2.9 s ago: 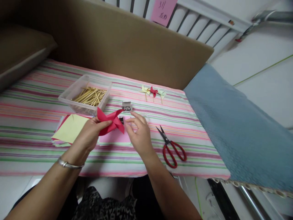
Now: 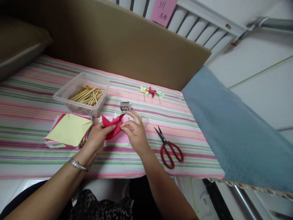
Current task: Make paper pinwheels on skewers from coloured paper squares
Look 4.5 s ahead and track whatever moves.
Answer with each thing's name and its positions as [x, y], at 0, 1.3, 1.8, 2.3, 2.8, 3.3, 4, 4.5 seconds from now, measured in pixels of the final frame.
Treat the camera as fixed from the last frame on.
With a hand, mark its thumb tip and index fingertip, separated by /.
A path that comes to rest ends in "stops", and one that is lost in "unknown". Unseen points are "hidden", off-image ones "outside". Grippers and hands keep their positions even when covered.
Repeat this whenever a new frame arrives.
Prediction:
red paper pinwheel: [114, 126] [115, 127] [117, 127] [117, 128] [118, 128] [118, 128] [116, 126] [81, 109]
left hand: [118, 125]/[116, 123] [120, 125]/[118, 123] [121, 125]/[121, 123] [121, 127]/[121, 124] [122, 127]/[121, 125] [122, 127]/[121, 124] [121, 127]/[120, 124] [85, 109]/[82, 106]
right hand: [122, 126]/[120, 128] [120, 127]/[119, 128] [121, 128]/[120, 128] [120, 127]/[122, 128] [122, 127]/[123, 128] [122, 127]/[123, 128] [121, 128]/[121, 120] [127, 121]/[127, 120]

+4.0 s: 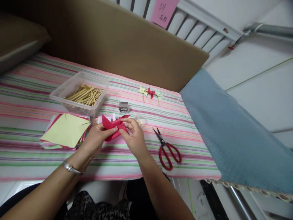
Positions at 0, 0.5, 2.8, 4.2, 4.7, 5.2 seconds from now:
red paper pinwheel: [115, 127] [79, 109] [90, 123] [108, 132] stops
wooden skewer: hidden hidden [127, 123] [112, 127] stops
left hand: [119, 128]/[118, 124] [82, 110]/[80, 106] [95, 126]/[94, 122] [104, 131]/[106, 129] [104, 130]/[106, 128] [105, 128]/[104, 129]
right hand: [120, 129]/[120, 121] [126, 122]/[126, 120] [124, 121]/[125, 115] [112, 129]/[114, 129] stops

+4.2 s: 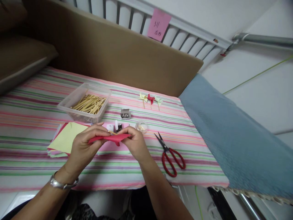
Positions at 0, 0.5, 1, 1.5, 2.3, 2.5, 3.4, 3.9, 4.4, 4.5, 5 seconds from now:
red paper pinwheel: [113, 139] [112, 138] [113, 137] [115, 139] [116, 139] [117, 139] [116, 139] [116, 138] [116, 138] [115, 136] [102, 126]
left hand: [109, 138]/[111, 136] [109, 137]/[111, 135] [109, 135]/[109, 136] [107, 136]/[108, 136] [106, 136]/[107, 138] [106, 136]/[107, 138] [106, 137]/[107, 138] [107, 137]/[107, 138] [107, 137]/[106, 138] [107, 136]/[105, 137] [98, 125]/[94, 120]
right hand: [116, 136]/[118, 136] [116, 136]/[117, 136] [116, 136]/[118, 137] [116, 136]/[118, 136] [116, 136]/[116, 137] [116, 136]/[116, 137] [117, 136]/[117, 137] [117, 136]/[116, 138] [117, 137]/[116, 138] [117, 137]/[115, 137] [116, 143]/[116, 144]

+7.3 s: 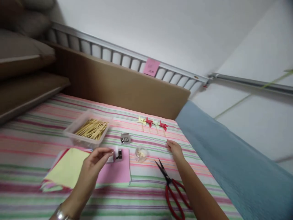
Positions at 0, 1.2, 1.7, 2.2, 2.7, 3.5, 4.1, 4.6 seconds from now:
yellow paper square: [70, 167] [55, 179] [53, 183] [22, 192] [30, 184] hidden hidden hidden
red-handled scissors: [170, 183] [170, 183] [170, 183] [170, 183] [169, 183] [171, 185] outside hidden
left hand: [110, 154]/[110, 151] [64, 170]/[64, 159] [60, 170]/[65, 159] [62, 162]/[58, 163] [64, 162]/[66, 156] outside unknown
right hand: [166, 137]/[166, 138] [89, 165]/[93, 156] [87, 161]/[86, 156] [95, 164]/[97, 156] [171, 199]/[168, 192] [177, 206]/[175, 183] unknown

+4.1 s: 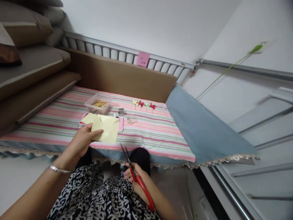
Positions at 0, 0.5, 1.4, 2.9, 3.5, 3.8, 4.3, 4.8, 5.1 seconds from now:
yellow paper square: [103, 127] [96, 130] [99, 131] [94, 132] [108, 151] [112, 142] [100, 139] stops
red-handled scissors: [134, 173] [124, 174] [119, 168] [123, 173] [125, 143] [128, 142] [124, 167] [121, 169] [121, 169]
left hand: [105, 130]/[104, 125] [96, 133]/[96, 127] [100, 135]/[100, 129] [94, 134]/[95, 129] [109, 145]/[111, 140] [113, 145]/[114, 141] [103, 141]/[103, 139] stops
right hand: [126, 170]/[125, 167] [115, 176]/[116, 170] [111, 170]/[113, 168] [123, 173]/[118, 169] [120, 148]/[120, 139] [121, 145]/[124, 138] [117, 170]/[118, 167] [115, 173]/[116, 173] [114, 173]/[115, 173]

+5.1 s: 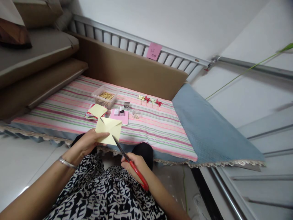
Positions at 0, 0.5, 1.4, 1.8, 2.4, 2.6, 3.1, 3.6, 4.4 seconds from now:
yellow paper square: [109, 131] [109, 131] [109, 130] [107, 130] [116, 146] [117, 140] [114, 134] [109, 132] [108, 132]
red-handled scissors: [130, 161] [130, 161] [130, 161] [130, 151] [131, 136] [132, 134] [132, 137] [133, 159] [131, 162]
left hand: [111, 134]/[112, 130] [111, 133]/[112, 130] [111, 133]/[113, 129] [109, 133]/[110, 129] [118, 148]/[119, 146] [115, 138]/[117, 138] [117, 135]/[116, 130] [111, 133]/[112, 130] [110, 133]/[112, 128]

